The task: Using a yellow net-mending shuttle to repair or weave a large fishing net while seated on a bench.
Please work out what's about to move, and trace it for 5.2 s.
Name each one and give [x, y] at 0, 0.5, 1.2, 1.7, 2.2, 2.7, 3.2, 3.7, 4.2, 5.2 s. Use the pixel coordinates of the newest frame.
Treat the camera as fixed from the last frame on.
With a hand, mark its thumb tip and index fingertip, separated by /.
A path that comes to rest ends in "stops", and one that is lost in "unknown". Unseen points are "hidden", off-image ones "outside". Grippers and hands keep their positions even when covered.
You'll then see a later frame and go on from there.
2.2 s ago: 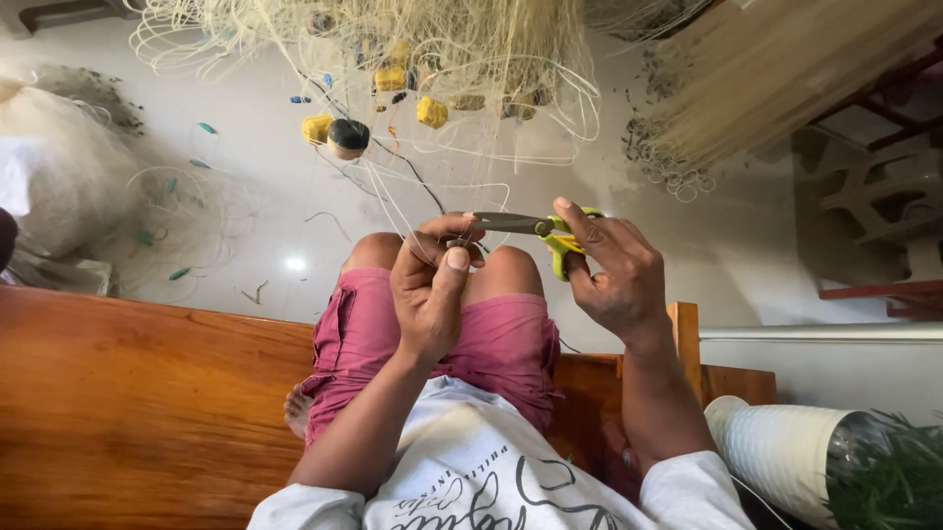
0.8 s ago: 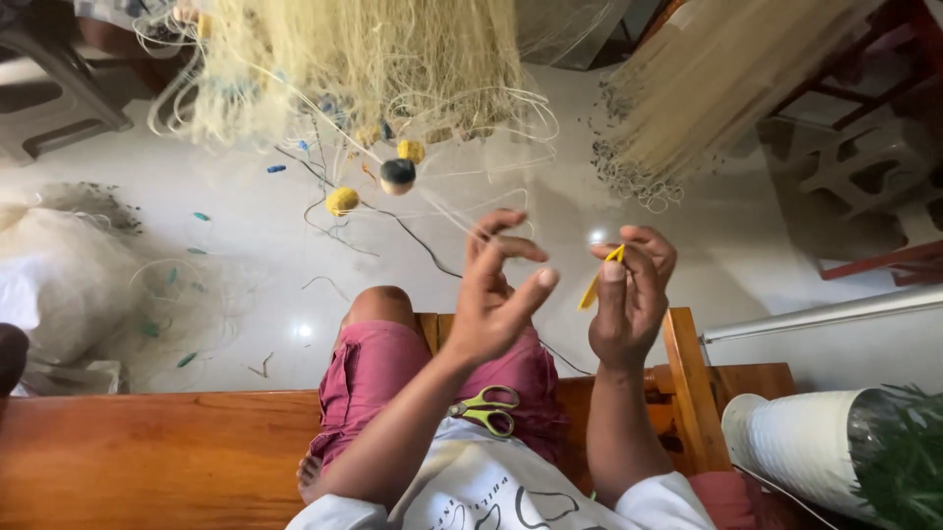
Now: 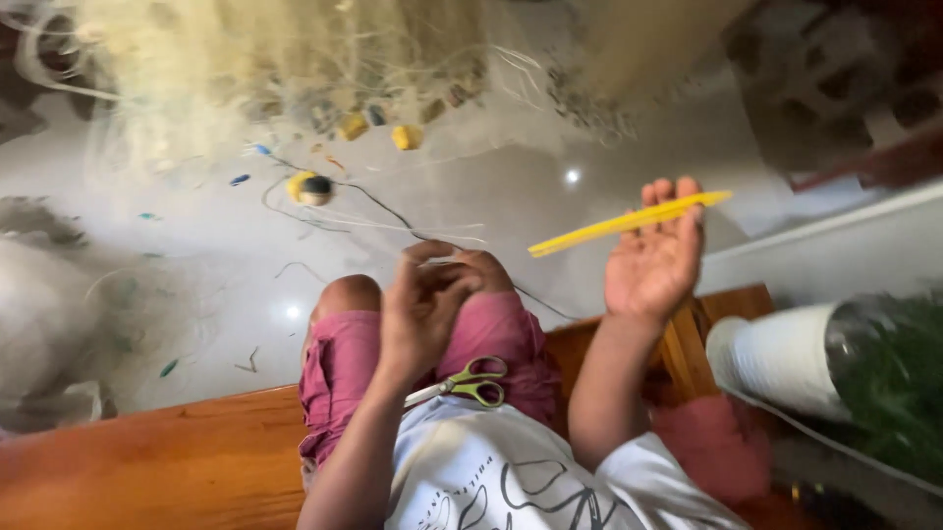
yellow net-mending shuttle: [631, 222] [632, 231] [652, 239] [672, 251] [688, 265] [700, 276] [614, 247] [482, 269] [456, 236] [463, 241]
fishing net edge line with floats: [376, 227] [336, 266] [313, 258] [301, 248] [305, 257] [307, 260] [307, 253] [305, 249] [264, 242] [270, 244]
left hand: [477, 283]/[452, 249] [465, 284]/[445, 271] [452, 284]/[436, 283] [436, 282]/[413, 275] [427, 287]/[410, 286] [429, 287]/[409, 286] [441, 292]/[402, 279] [424, 297]/[382, 273] [318, 276]/[332, 284] [371, 264]/[358, 272]
right hand: [699, 217]/[687, 182] [677, 213]/[652, 195] [693, 207]/[667, 208] [714, 223]/[689, 221] [731, 239]/[708, 237] [742, 252]/[719, 249] [597, 238]/[598, 228] [433, 284]/[433, 280] [409, 246]/[406, 243] [406, 248]/[401, 246]

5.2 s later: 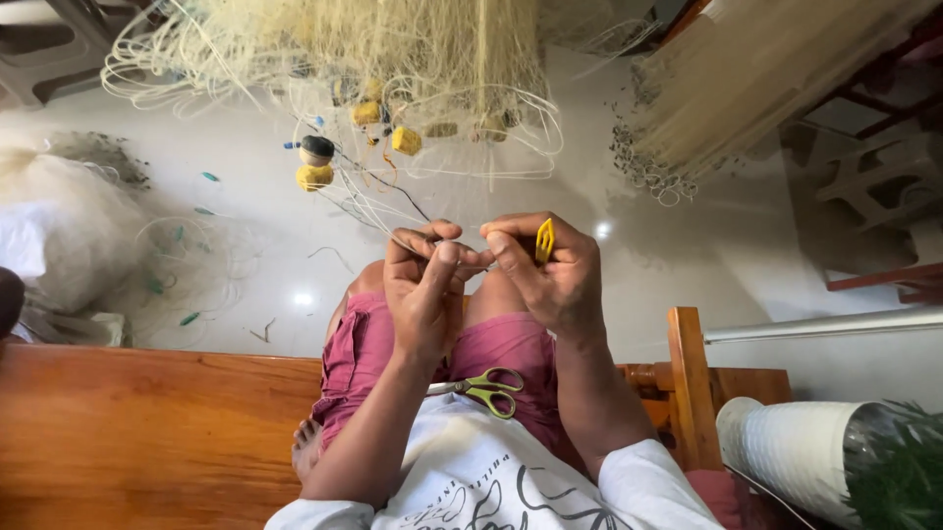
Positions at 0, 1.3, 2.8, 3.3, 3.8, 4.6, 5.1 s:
yellow net-mending shuttle: [544, 241] [534, 250] [444, 404] [496, 265] [563, 261] [577, 332] [571, 331]
fishing net edge line with floats: [371, 205] [364, 223] [371, 197] [373, 199] [384, 200] [388, 189] [383, 186]
left hand: [447, 246]/[432, 251] [453, 258]/[429, 266] [467, 238]/[434, 249] [471, 248]/[434, 255] [476, 240]/[443, 254] [464, 226]/[444, 238] [466, 221]/[440, 234]
right hand: [491, 235]/[486, 232] [478, 252]/[476, 252] [429, 412]/[431, 419] [507, 275]/[499, 261] [551, 276]/[547, 245] [564, 341]/[607, 286] [547, 346]/[563, 295]

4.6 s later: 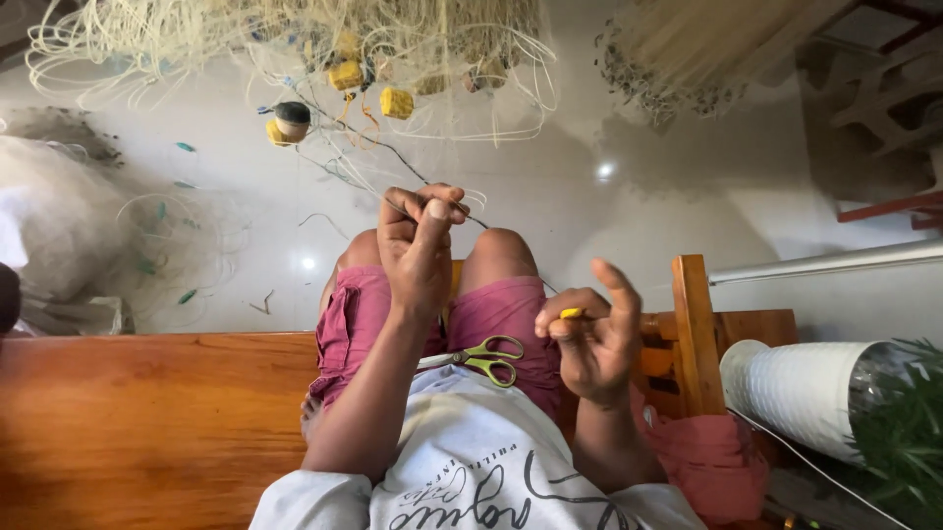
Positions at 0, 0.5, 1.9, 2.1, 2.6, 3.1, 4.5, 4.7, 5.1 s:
yellow net-mending shuttle: [572, 314] [566, 306] [721, 337] [766, 348] [829, 358] [635, 153] hidden hidden hidden
fishing net edge line with floats: [351, 166] [344, 163] [320, 163] [313, 160] [315, 150] [427, 166] [319, 170] [312, 166] [288, 161]
left hand: [441, 202]/[421, 217] [443, 197]/[416, 212] [410, 198]/[386, 216] [405, 190]/[380, 208] [391, 183]/[370, 204] [556, 284]/[511, 234] [400, 222]/[365, 219] [398, 220]/[364, 218] [391, 220]/[356, 217]
right hand: [557, 323]/[603, 261] [542, 323]/[557, 268] [755, 331]/[723, 326] [819, 355]/[792, 339] [878, 375]/[839, 335] [688, 131]/[609, 117] unknown

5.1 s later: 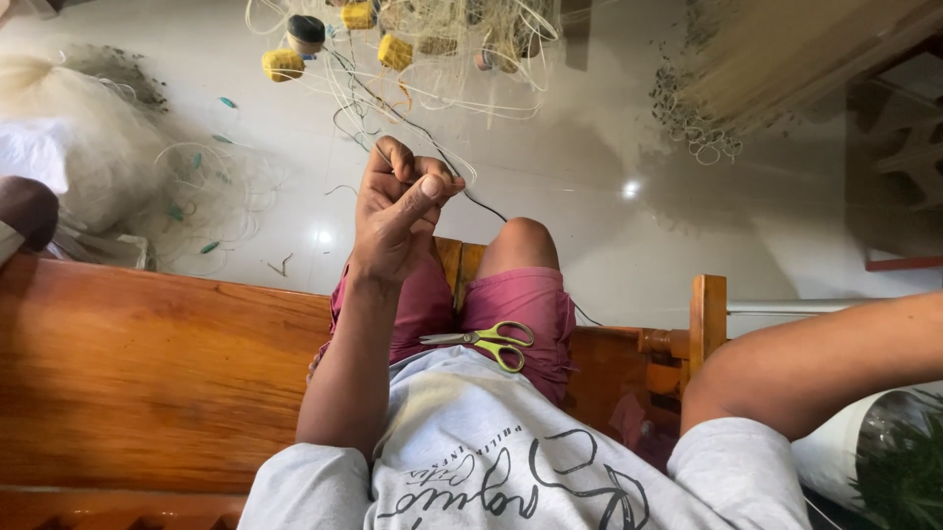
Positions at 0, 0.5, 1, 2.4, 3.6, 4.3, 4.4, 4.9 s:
yellow net-mending shuttle: hidden [841, 203] [520, 208] [519, 200] [441, 200] [498, 242] [504, 219] [538, 190]
fishing net edge line with floats: [345, 106] [339, 122] [352, 141] [357, 171] [361, 142] [374, 128] [372, 125] [378, 131]
left hand: [434, 180]/[400, 173] [457, 200]/[410, 201] [457, 210]/[412, 212] [456, 214]/[428, 224] [467, 204]/[427, 213] [454, 186]/[421, 193] [456, 187]/[422, 193] [473, 184]/[433, 199]

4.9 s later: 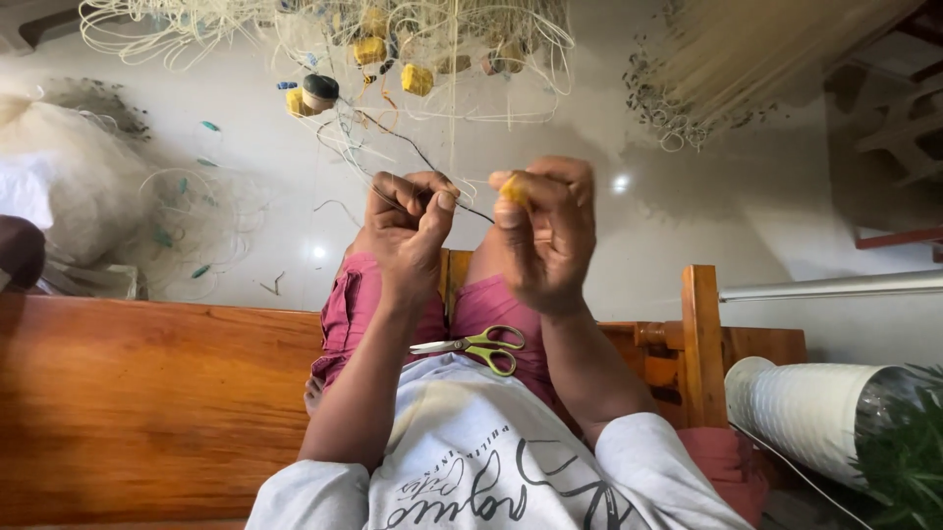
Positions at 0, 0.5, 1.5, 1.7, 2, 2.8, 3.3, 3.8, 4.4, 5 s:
yellow net-mending shuttle: [513, 193] [573, 288] [539, 274] [581, 289] [625, 399] [465, 188] [444, 188] [675, 250] [523, 340] [733, 419]
fishing net edge line with floats: [354, 146] [354, 149] [345, 151] [324, 139] [307, 137] [330, 150] [361, 151] [355, 137] [351, 123] [335, 138]
left hand: [451, 191]/[414, 209] [447, 188]/[415, 206] [447, 198]/[412, 218] [404, 181]/[381, 198] [408, 190]/[372, 197] [394, 185]/[381, 211] [447, 189]/[433, 206] [414, 170]/[412, 184] [441, 159]/[407, 177] [454, 192]/[414, 196]
right hand: [503, 213]/[504, 177] [559, 303]/[558, 283] [533, 279]/[537, 296] [558, 295]/[551, 304] [589, 410]/[574, 403] [483, 186]/[481, 168] [443, 206]/[448, 164] [664, 289]/[658, 260] [511, 350]/[518, 373] [674, 401]/[673, 405]

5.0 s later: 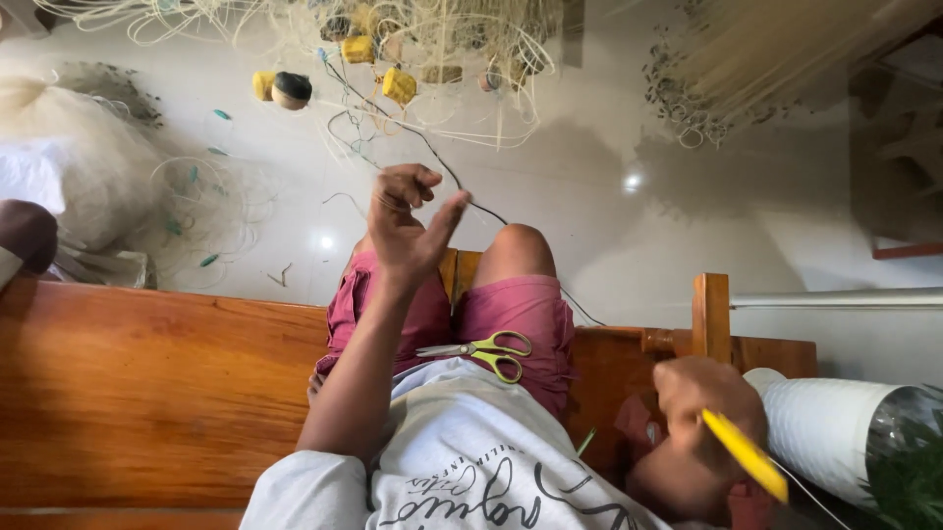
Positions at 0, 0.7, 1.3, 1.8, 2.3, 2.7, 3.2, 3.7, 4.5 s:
yellow net-mending shuttle: [740, 450] [497, 197] [602, 252] [602, 291] [531, 336] [673, 290] [728, 268] [592, 208] [486, 196]
fishing net edge line with floats: [342, 141] [345, 152] [375, 134] [373, 122] [361, 124] [335, 135] [309, 140] [338, 149] [348, 170]
left hand: [461, 200]/[420, 202] [408, 194]/[407, 213] [453, 167]/[449, 187] [430, 158]/[426, 174] [455, 161]/[416, 183] [403, 191]/[391, 193] [403, 214]/[387, 209] [407, 224]/[401, 208] [406, 236]/[397, 220]
right hand: [679, 428]/[677, 430] [513, 198]/[514, 177] [560, 241]/[557, 204] [585, 299]/[575, 308] [521, 341]/[527, 362] [645, 291]/[641, 321] [696, 263]/[691, 293] [626, 208]/[609, 177] [509, 182]/[525, 166]

